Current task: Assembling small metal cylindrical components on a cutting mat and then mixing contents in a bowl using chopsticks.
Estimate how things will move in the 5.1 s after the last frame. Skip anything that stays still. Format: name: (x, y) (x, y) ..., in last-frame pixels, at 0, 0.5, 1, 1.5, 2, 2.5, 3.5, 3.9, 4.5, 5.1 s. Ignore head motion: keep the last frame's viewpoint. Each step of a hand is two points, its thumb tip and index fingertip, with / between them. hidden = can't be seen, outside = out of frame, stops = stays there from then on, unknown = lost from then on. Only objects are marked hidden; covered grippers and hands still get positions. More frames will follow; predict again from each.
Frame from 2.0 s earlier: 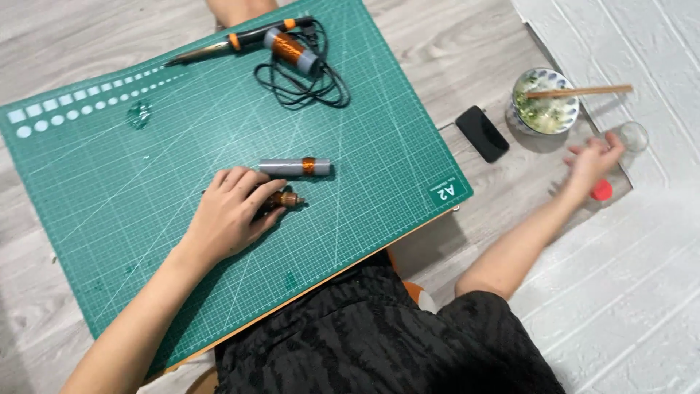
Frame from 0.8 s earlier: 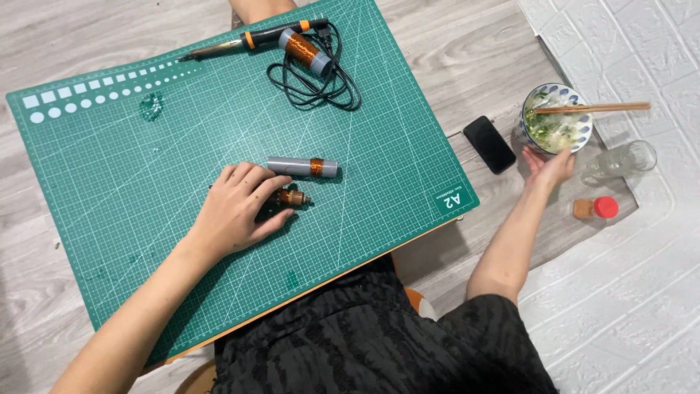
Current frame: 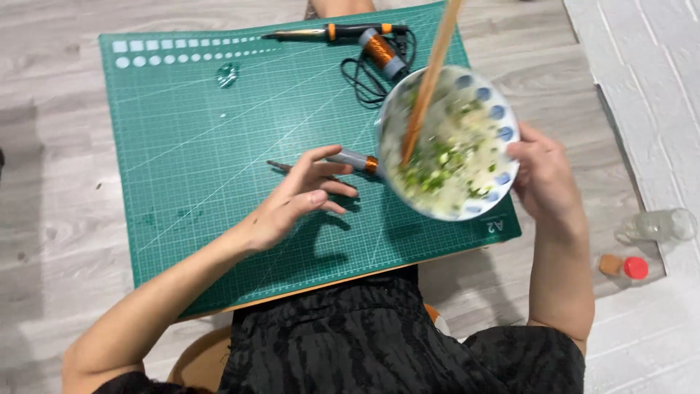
blue-patterned bowl of noodle soup with chopsticks: (448, 143) (348, 192) (345, 195) (345, 194) (342, 188) (338, 183) (338, 175) (335, 175) (352, 227) (367, 257)
left hand: (324, 194)/(340, 150) (306, 231)/(286, 148) (304, 233)/(288, 150) (302, 233)/(282, 145) (298, 225)/(278, 144) (297, 222)/(272, 139) (297, 214)/(267, 136) (295, 212)/(267, 136) (294, 245)/(298, 150) (307, 284)/(314, 189)
right hand: (512, 153)/(496, 122) (412, 147)/(386, 127) (349, 163)/(333, 143) (349, 179)/(339, 156) (347, 173)/(337, 154) (361, 164)/(335, 127) (346, 148)/(349, 149) (350, 143)/(353, 142) (382, 249)/(391, 251) outside

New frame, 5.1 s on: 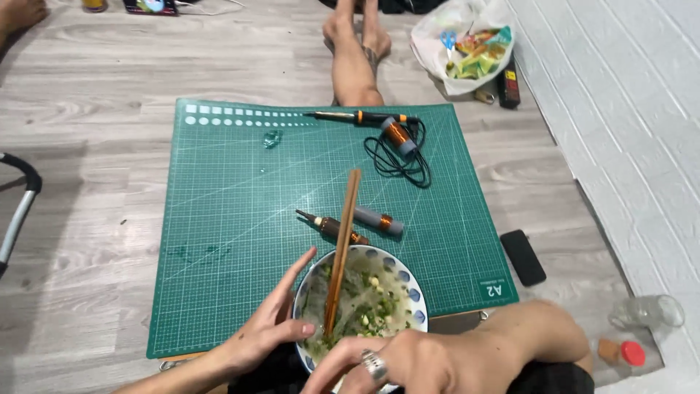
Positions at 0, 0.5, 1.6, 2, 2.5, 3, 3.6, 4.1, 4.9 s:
blue-patterned bowl of noodle soup with chopsticks: (361, 312) (354, 309) (346, 274) (334, 248) (338, 249) (335, 246) (337, 290) (359, 333) (341, 262)
left hand: (310, 333)/(317, 251) (302, 330)/(306, 244) (297, 301)/(290, 222) (289, 273)/(274, 202) (292, 271)/(274, 197) (287, 266)/(273, 199) (288, 304)/(282, 224) (304, 352)/(306, 255) (291, 287)/(274, 208)
right hand: outside outside outside (349, 247)/(334, 233) (342, 234)/(329, 223) (346, 225)/(348, 223) (373, 297)/(371, 295) outside (359, 264)/(351, 249)

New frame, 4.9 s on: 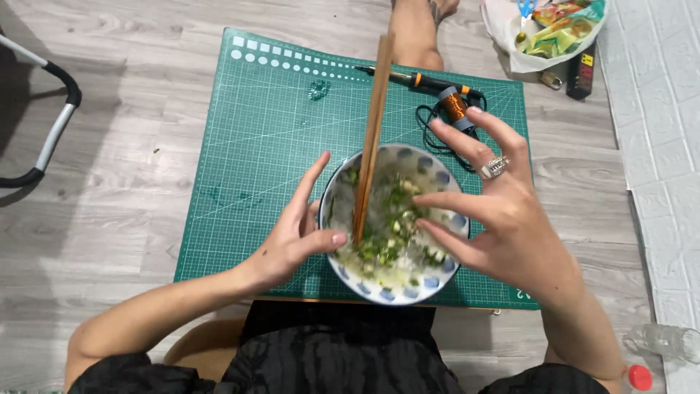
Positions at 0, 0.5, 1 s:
blue-patterned bowl of noodle soup with chopsticks: (395, 224) (384, 193) (381, 190)
left hand: (341, 240)/(330, 153) (343, 221)/(309, 140) (342, 219)/(305, 138)
right hand: (418, 231)/(415, 213) (392, 219)/(392, 200) (363, 217)/(369, 193)

